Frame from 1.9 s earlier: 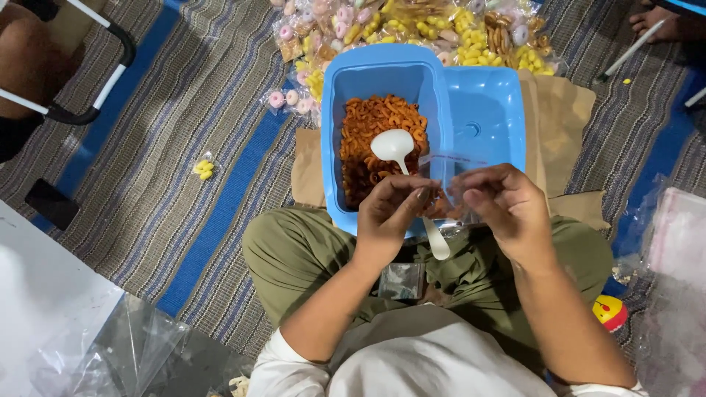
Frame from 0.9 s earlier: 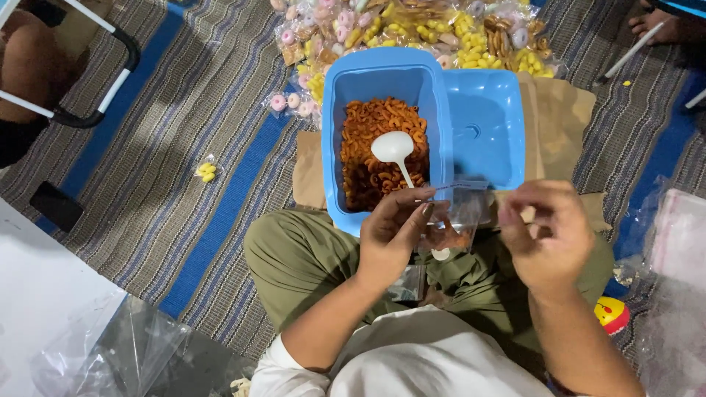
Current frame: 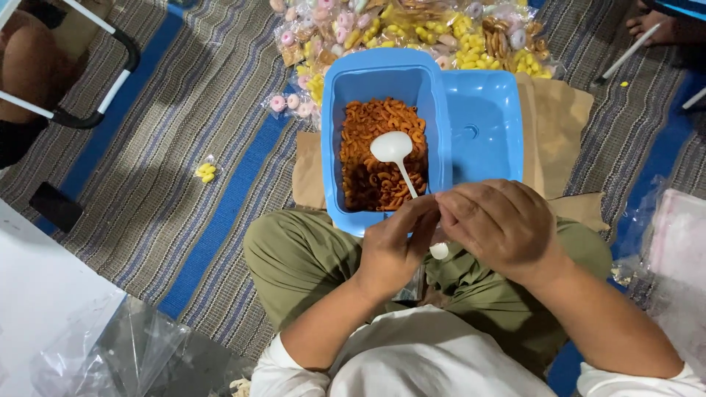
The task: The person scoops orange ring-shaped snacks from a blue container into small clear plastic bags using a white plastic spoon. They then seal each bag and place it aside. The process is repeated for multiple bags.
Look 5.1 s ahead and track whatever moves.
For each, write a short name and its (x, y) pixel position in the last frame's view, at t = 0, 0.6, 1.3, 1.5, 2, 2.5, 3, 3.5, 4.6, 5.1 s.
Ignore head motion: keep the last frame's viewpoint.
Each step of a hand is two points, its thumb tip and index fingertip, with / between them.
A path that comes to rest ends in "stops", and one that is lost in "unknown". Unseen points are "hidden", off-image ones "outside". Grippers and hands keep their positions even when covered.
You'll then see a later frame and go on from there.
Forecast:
small clear plastic snack bag: (438, 229) (461, 220) (437, 215) (429, 213) (441, 225) (449, 232) (455, 236) (459, 247) (455, 244) (463, 242)
left hand: (430, 212)/(444, 197) (437, 228)/(446, 210) (407, 217)/(412, 201) (403, 205)/(408, 186) (418, 213)/(425, 189) (414, 218)/(419, 190) (425, 223)/(432, 200) (418, 231)/(437, 229) (431, 244)/(419, 204) (431, 251)/(408, 213)
right hand: (451, 200)/(448, 205) (553, 173)/(557, 179) (538, 196)/(534, 190) (514, 203)/(524, 196) (535, 209)/(538, 200) (471, 223)/(477, 215) (480, 225)/(480, 206) (488, 232)/(473, 230) (544, 247)/(482, 251) (481, 254)/(479, 238)

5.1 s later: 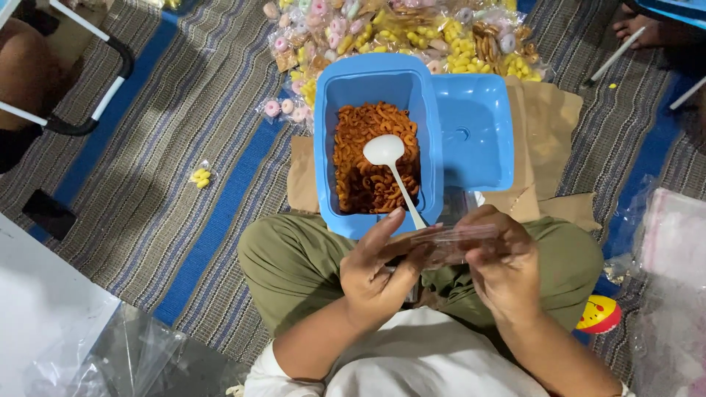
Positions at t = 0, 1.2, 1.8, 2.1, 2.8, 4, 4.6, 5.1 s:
small clear plastic snack bag: (452, 243) (446, 257) (444, 256) (472, 219) (454, 95) hidden hidden hidden
small clear plastic snack bag: hidden hidden hidden hidden hidden hidden (457, 214) (471, 203)
left hand: (421, 252)/(397, 215) (419, 255)/(411, 217) (414, 251)/(410, 216) (409, 256)/(392, 202) (368, 265)/(376, 254) (369, 263)/(375, 252) (385, 273)/(394, 261) (388, 260)/(392, 250)
right hand: (470, 254)/(469, 239) (472, 255)/(474, 247) (479, 254)/(474, 234) (511, 204)/(501, 205) (472, 76)/(470, 71) (485, 116)/(472, 107) (458, 220)/(459, 214) (504, 191)/(499, 183)

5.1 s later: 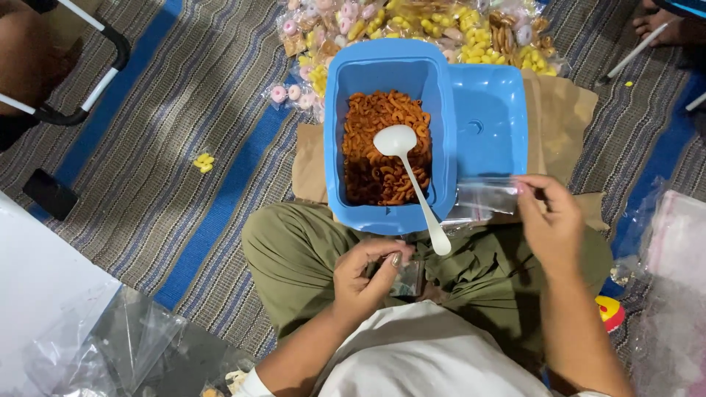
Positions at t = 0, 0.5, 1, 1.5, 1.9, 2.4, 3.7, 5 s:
small clear plastic snack bag: (483, 198) (447, 233) (441, 238) (450, 234) (454, 236) (448, 233) (443, 232) (346, 208)
left hand: (399, 254)/(404, 244) (446, 239)/(440, 210) (441, 231)/(432, 216) (454, 233)/(447, 206) (445, 230)/(448, 212) (442, 225)/(443, 219) (433, 216)/(435, 210) (313, 194)/(310, 177)
right hand: (519, 188)/(513, 180) (469, 239)/(461, 226) (459, 249)/(460, 235) (472, 247)/(473, 237) (470, 243)/(473, 239) (461, 245)/(462, 234) (459, 241)/(446, 222) (469, 223)/(453, 204)

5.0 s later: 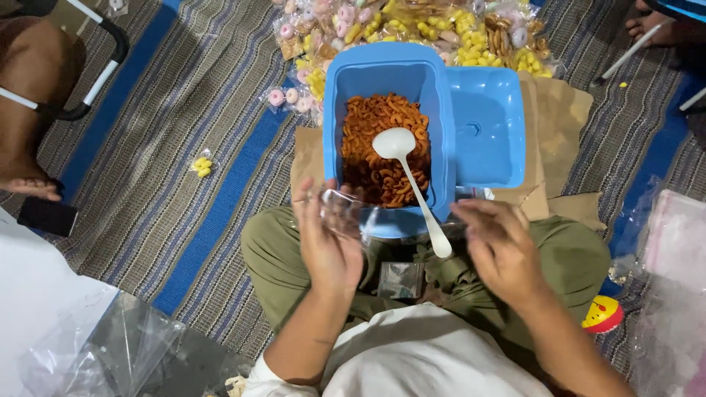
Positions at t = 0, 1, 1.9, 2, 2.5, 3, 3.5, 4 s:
small clear plastic snack bag: (345, 212) (324, 206) (323, 201) (323, 200) (323, 191) (327, 184) (333, 175) (345, 160)
white plastic spoon: (408, 173) (430, 144) (429, 175) (429, 175) (440, 171) (441, 167) (447, 159) (480, 162)
left hand: (312, 198)/(309, 181) (295, 190)/(294, 177) (290, 187)/(286, 176) (291, 187)/(285, 174) (290, 182)/(283, 170) (289, 175)/(282, 163) (295, 162)/(288, 150) (307, 151)/(300, 137)
right hand: (467, 225)/(452, 207) (489, 175)/(472, 160) (495, 180)/(475, 187) (494, 179)/(475, 187) (517, 180)/(497, 185) (523, 176)/(502, 179) (529, 176)/(509, 176) (577, 182)/(558, 184)

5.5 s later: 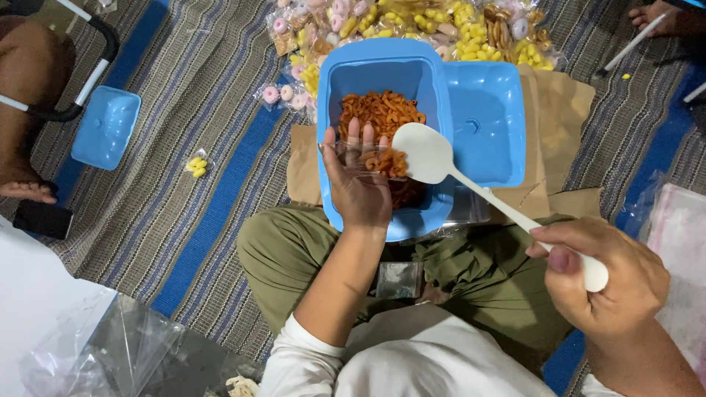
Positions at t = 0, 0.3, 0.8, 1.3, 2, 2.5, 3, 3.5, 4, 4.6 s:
small clear plastic snack bag: (370, 161) (376, 163) (379, 161) (353, 156) (320, 176) (318, 150) (318, 145) (315, 148) (323, 153) (342, 155)
white plastic spoon: (477, 189) (474, 189) (464, 193) (495, 175) (439, 167) (429, 158) (427, 162) (426, 169) (429, 177) (496, 150)
left hand: (324, 150)/(331, 131) (328, 151)/(338, 133) (344, 151)/(358, 136) (321, 153)/(355, 123) (283, 158)/(300, 132) (288, 157)/(299, 148) (290, 158)/(292, 141) (287, 163)/(283, 146) (297, 165)/(291, 147) (317, 162)/(308, 146)
right hand: (555, 244)/(542, 230) (553, 261)/(537, 248) (542, 266)/(530, 250) (577, 232)/(556, 223) (491, 199)/(474, 195) (469, 194)/(462, 186) (490, 177)/(469, 182) (489, 180)/(470, 186) (504, 176)/(482, 182) (602, 166)/(581, 172)

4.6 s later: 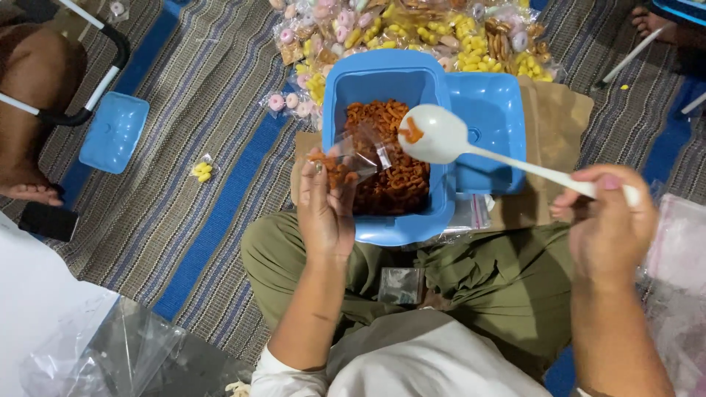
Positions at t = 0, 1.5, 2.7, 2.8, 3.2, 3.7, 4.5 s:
small clear plastic snack bag: (347, 161) (428, 184) (449, 202) (449, 204) (446, 206) (446, 208) (448, 219)
white plastic spoon: (499, 158) (410, 189) stops
left hand: (324, 167)/(315, 152) (403, 189)/(404, 172) (436, 220)/(434, 193) (437, 219)/(436, 192) (432, 211)/(442, 194) (428, 207)/(436, 191) (412, 214)/(424, 201)
right hand: (602, 174)/(582, 179) (450, 230)/(455, 204) (464, 205)/(461, 200) (468, 204)/(464, 200) (463, 203)/(460, 193) (468, 204)/(465, 199) (476, 220)/(475, 217)

